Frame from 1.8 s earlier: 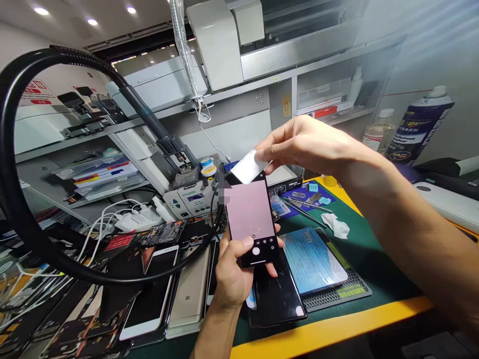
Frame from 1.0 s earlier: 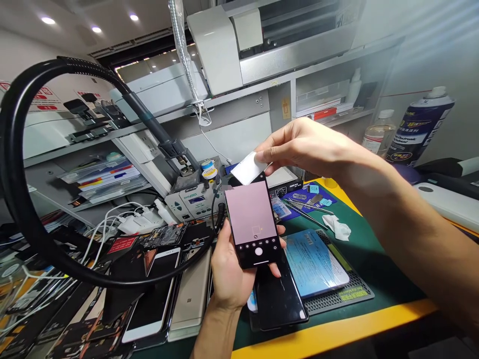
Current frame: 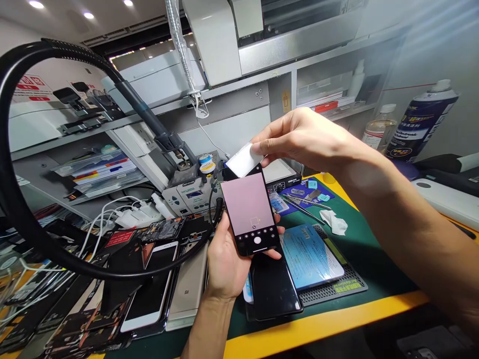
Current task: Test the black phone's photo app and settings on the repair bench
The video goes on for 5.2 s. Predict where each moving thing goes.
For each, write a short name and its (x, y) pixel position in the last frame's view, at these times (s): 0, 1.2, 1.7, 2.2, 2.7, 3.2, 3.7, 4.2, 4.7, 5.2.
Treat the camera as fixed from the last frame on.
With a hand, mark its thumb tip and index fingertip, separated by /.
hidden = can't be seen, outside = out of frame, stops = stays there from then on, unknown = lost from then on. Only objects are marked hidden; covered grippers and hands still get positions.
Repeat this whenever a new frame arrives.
left hand: (229, 209)/(261, 199) (226, 210)/(257, 198) (225, 210)/(257, 199) (244, 214)/(257, 205) (243, 215)/(256, 206) (255, 219)/(249, 203) (225, 213)/(252, 201) (234, 215)/(257, 205) (228, 213)/(256, 203) (252, 216)/(252, 203)
right hand: (251, 154)/(253, 154) (248, 157)/(255, 157) (248, 156)/(255, 157) (247, 157)/(254, 158) (246, 158)/(255, 155) (247, 158)/(254, 158) (246, 162)/(253, 156) (244, 161)/(252, 158) stops

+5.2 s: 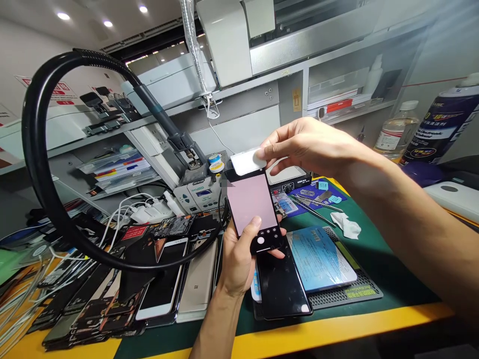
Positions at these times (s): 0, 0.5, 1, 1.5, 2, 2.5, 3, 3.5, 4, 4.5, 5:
left hand: (261, 215)/(261, 202) (261, 215)/(256, 199) (237, 211)/(264, 204) (247, 212)/(260, 203) (249, 213)/(264, 206) (253, 212)/(263, 205) (261, 216)/(259, 202) (263, 217)/(257, 200) (256, 213)/(254, 198) (244, 210)/(265, 206) (239, 211)/(262, 206)

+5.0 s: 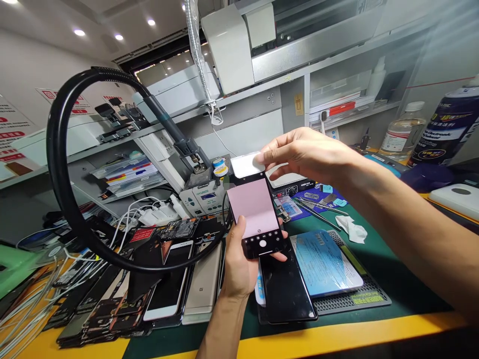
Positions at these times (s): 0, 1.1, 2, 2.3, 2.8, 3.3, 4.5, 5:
small white card: (247, 165) (245, 171) (245, 173) (245, 173) (246, 174) (246, 175) (250, 172) (253, 167)
left hand: (243, 215)/(266, 210) (237, 214)/(264, 206) (265, 221)/(259, 207) (265, 223)/(258, 204) (235, 212)/(265, 207) (239, 212)/(267, 208) (269, 238)/(259, 211) (280, 244)/(256, 203)
right hand: (258, 161)/(261, 162) (252, 171)/(257, 169) (253, 171)/(256, 169) (251, 170)/(256, 170) (252, 169)/(255, 168) (252, 169)/(257, 168) (254, 167)/(261, 167) (256, 167)/(260, 165)

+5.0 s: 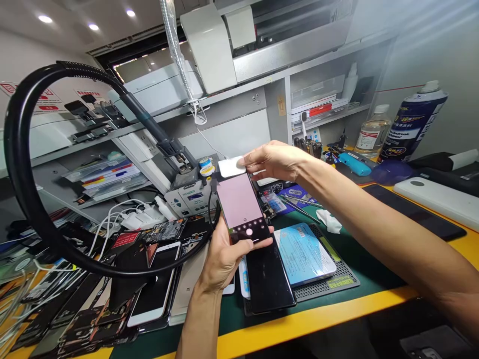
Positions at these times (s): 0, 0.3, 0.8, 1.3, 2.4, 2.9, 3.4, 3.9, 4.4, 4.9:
black phone with lit screen: (240, 203) (241, 203) (238, 206) (236, 208) (231, 208) (225, 210) (219, 211) (220, 212) (220, 209) (225, 210)
small white card: (232, 167) (232, 168) (229, 173) (227, 176) (212, 155) outside outside hidden hidden hidden
black phone with dark screen: (268, 275) (268, 275) (268, 275) (268, 275) (268, 275) (268, 275) (268, 275) (268, 275) (272, 257) (282, 279)
left hand: (261, 239)/(241, 201) (262, 240)/(241, 201) (263, 229)/(242, 210) (257, 229)/(242, 209) (232, 216)/(236, 202) unknown
right hand: (238, 166)/(242, 164) (239, 164)/(240, 164) (235, 170)/(240, 167) (235, 172)/(239, 169) (236, 150)/(241, 151) outside outside (274, 285)/(297, 268) (265, 278)/(285, 265) (260, 207)/(266, 206)

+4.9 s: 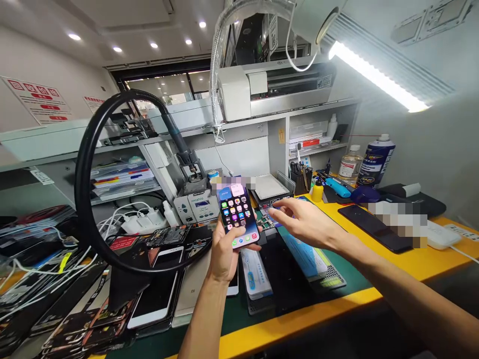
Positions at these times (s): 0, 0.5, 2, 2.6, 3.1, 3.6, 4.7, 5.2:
black phone with lit screen: (238, 212) (247, 215) (252, 217) stops
left hand: (245, 226)/(235, 204) (232, 213)/(247, 203) (229, 212)/(255, 206) stops
right hand: (268, 211)/(271, 212) (260, 235)/(246, 213) (256, 219)/(249, 215) (259, 208)/(252, 219) (259, 206)/(251, 219) (258, 211)/(252, 217) (257, 224)/(249, 218) (257, 211)/(252, 219)

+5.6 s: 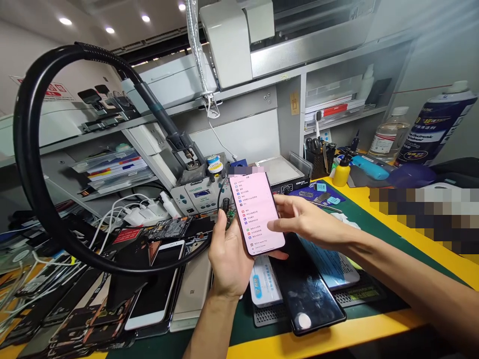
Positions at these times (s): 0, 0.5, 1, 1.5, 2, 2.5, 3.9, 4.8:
right hand: (261, 225)/(252, 213) (260, 222)/(253, 213) (263, 221)/(255, 213) (261, 213)/(255, 213) (262, 216)/(254, 212) (261, 218)/(254, 212) (263, 214)/(255, 212) (262, 206)/(258, 213)

